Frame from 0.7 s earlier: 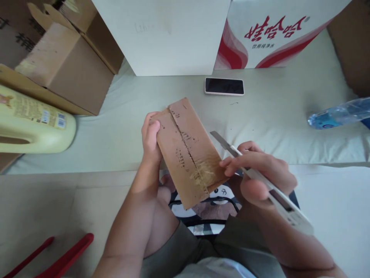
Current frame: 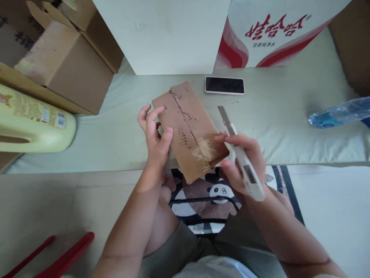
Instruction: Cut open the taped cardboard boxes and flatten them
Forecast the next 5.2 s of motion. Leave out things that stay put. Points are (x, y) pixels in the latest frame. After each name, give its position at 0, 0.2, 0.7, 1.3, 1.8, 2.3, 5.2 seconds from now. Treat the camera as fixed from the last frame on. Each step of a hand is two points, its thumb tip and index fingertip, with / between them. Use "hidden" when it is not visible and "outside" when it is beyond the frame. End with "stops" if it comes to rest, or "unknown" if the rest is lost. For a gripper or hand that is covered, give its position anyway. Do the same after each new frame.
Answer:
white utility knife: (243, 158) (259, 154) (250, 189) (248, 194) (272, 200) (228, 137) hidden
small brown cardboard box: (190, 131) (192, 129) (191, 130) (195, 131) (197, 133) (174, 134) (160, 124)
left hand: (172, 130)/(162, 109) (176, 134)/(169, 114) (173, 130)/(178, 121) (174, 127)/(177, 121) (174, 125)/(175, 121) (142, 128)/(143, 127) (128, 109)/(149, 117)
right hand: (219, 165)/(222, 142) (256, 155)/(243, 141) (223, 171)/(221, 172) (226, 177)/(227, 184) (248, 185)/(248, 193) (227, 140)/(226, 125) (237, 129)/(232, 129)

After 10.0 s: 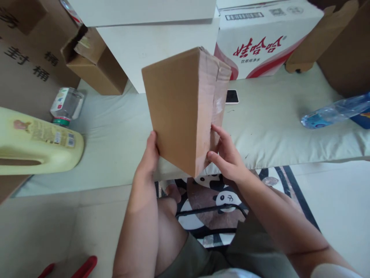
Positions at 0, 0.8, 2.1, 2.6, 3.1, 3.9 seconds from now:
white utility knife: hidden (215, 138) (246, 165) (240, 180) (270, 155) hidden
small brown cardboard box: (185, 108) (180, 149) hidden (185, 134) (177, 135) (187, 131)
left hand: (152, 126)/(166, 131) (162, 132)/(157, 122) unknown
right hand: (208, 154)/(208, 127) (212, 144)/(210, 136) (222, 156)/(216, 155) (219, 164)/(210, 169) (247, 144)/(242, 140) (215, 147)/(213, 128)

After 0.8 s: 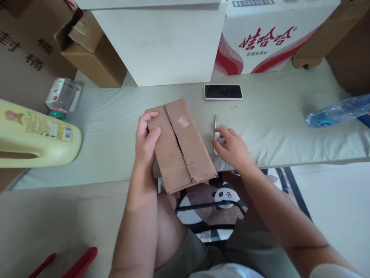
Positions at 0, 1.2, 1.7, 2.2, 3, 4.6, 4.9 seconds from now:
white utility knife: (217, 134) (251, 163) (244, 179) (276, 153) hidden hidden hidden
small brown cardboard box: (180, 145) hidden (185, 130) (177, 131) (190, 126) (197, 137) (191, 134)
right hand: (213, 141)/(211, 133) (225, 154)/(218, 152) (221, 161)/(212, 167) (251, 142)/(246, 137) (217, 144)/(215, 124) (255, 127)/(240, 131) (248, 136)/(233, 144)

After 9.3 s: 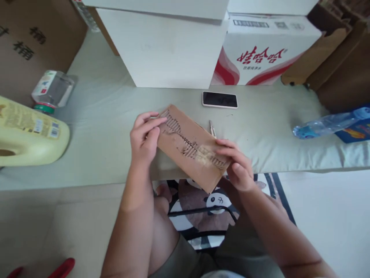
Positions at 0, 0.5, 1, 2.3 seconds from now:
white utility knife: (213, 130) (213, 130) (213, 130) (265, 134)
small brown cardboard box: (192, 147) (175, 116) (198, 146) (204, 160)
right hand: (234, 162)/(215, 151) (217, 168)/(204, 144) (228, 158)/(216, 142) (250, 146)/(246, 131)

